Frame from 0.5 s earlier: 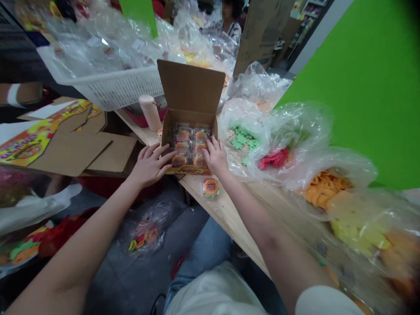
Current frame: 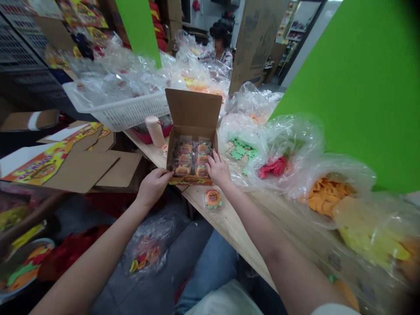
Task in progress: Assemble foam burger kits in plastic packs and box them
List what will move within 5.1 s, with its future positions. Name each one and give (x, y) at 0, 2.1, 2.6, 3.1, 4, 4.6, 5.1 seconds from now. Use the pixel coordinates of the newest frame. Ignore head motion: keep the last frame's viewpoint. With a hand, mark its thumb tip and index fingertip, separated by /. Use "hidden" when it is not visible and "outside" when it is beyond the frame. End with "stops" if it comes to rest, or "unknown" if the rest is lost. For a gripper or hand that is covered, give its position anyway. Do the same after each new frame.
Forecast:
foam burger in clear pack: hidden (336, 285) (336, 285) (336, 285) (328, 270) (317, 274) (318, 275)

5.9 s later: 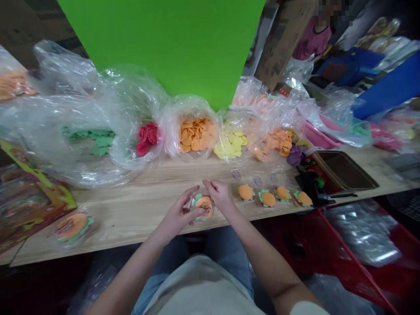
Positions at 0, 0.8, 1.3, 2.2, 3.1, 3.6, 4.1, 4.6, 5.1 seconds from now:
foam burger in clear pack: (203, 207) (209, 210) (211, 215) (212, 210) (212, 196) (203, 256) (204, 281) (208, 265) (213, 230)
left hand: (201, 209)/(199, 190) (200, 202)/(202, 197) (205, 204)/(208, 203) (202, 202)/(202, 201) (217, 201)/(209, 190) (204, 268)/(208, 239) (201, 258)/(204, 259) (196, 260)/(195, 262) (215, 234)/(215, 216)
right hand: (206, 180)/(214, 194) (223, 198)/(220, 209) (222, 200)/(222, 212) (226, 196)/(224, 209) (214, 214)/(209, 216) (216, 246)/(219, 253) (216, 265)/(220, 276) (224, 255)/(225, 269) (230, 226)/(229, 235)

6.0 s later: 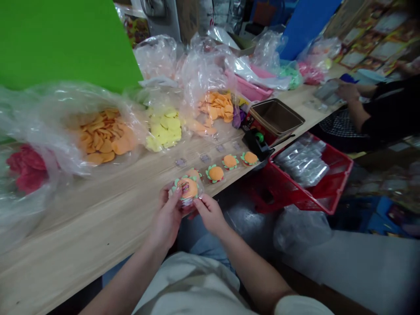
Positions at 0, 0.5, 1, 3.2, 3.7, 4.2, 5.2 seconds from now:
foam burger in clear pack: (187, 190) (157, 191) hidden hidden hidden hidden hidden
foam burger in clear pack: (194, 174) (194, 174) (194, 174) (194, 174) (194, 174) (194, 174) (169, 186)
left hand: (179, 192)/(179, 187) (150, 193)/(150, 190) unknown
right hand: (195, 203)/(190, 208) (271, 139)/(273, 142) (272, 154)/(269, 157) unknown

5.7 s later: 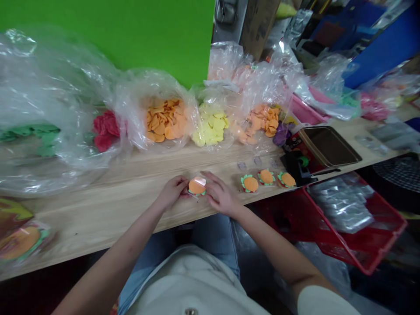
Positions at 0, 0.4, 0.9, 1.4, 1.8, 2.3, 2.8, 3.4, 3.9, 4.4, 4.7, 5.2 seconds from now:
foam burger in clear pack: (197, 186) (194, 187) (195, 188) (196, 194) (190, 209) (189, 206) (183, 192) (166, 275) (161, 290) (154, 300) (150, 306) (148, 294)
left hand: (191, 182)/(188, 184) (191, 179)/(187, 184) (192, 183)/(188, 185) (188, 190)/(189, 187) (180, 198)/(181, 200) (189, 207)/(189, 188) (184, 197)/(175, 182) (172, 246)/(176, 247) (164, 262)/(169, 262) (154, 280)/(159, 277) (153, 288)/(162, 281) (151, 275)/(156, 263)
right hand: (209, 196)/(203, 187) (209, 199)/(205, 182) (209, 200)/(200, 186) (205, 177)/(205, 178) (190, 184)/(202, 192) (201, 179)/(203, 191) (205, 178)/(198, 184) (178, 241)/(186, 252) (184, 270)/(186, 274) (175, 276)/(179, 277) (169, 288)/(172, 289) (173, 276)/(176, 283)

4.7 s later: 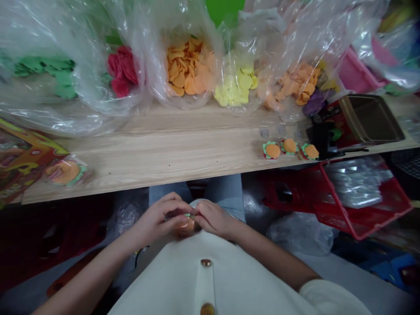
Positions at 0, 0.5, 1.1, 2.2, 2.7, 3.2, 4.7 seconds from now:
foam burger in clear pack: (187, 225) (184, 218) (198, 225) (239, 158) (231, 143) hidden (195, 140)
left hand: (184, 217)/(191, 213) (182, 208)/(185, 200) (196, 214)/(200, 211) (248, 159)/(239, 148) (241, 139)/(235, 138) unknown
right hand: (195, 219)/(198, 221) (199, 212)/(200, 218) (203, 216)/(204, 219) (240, 170)/(231, 175) (359, 141)/(350, 147) (354, 151)/(346, 154) (214, 158)/(208, 158)

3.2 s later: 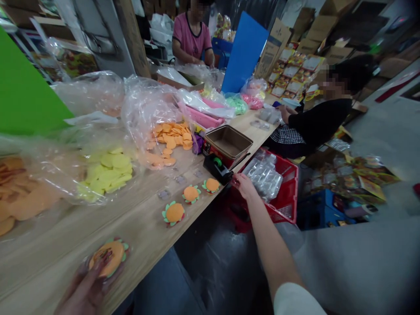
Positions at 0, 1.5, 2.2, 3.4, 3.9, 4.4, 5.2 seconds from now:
right hand: (234, 173)/(233, 177) outside unknown

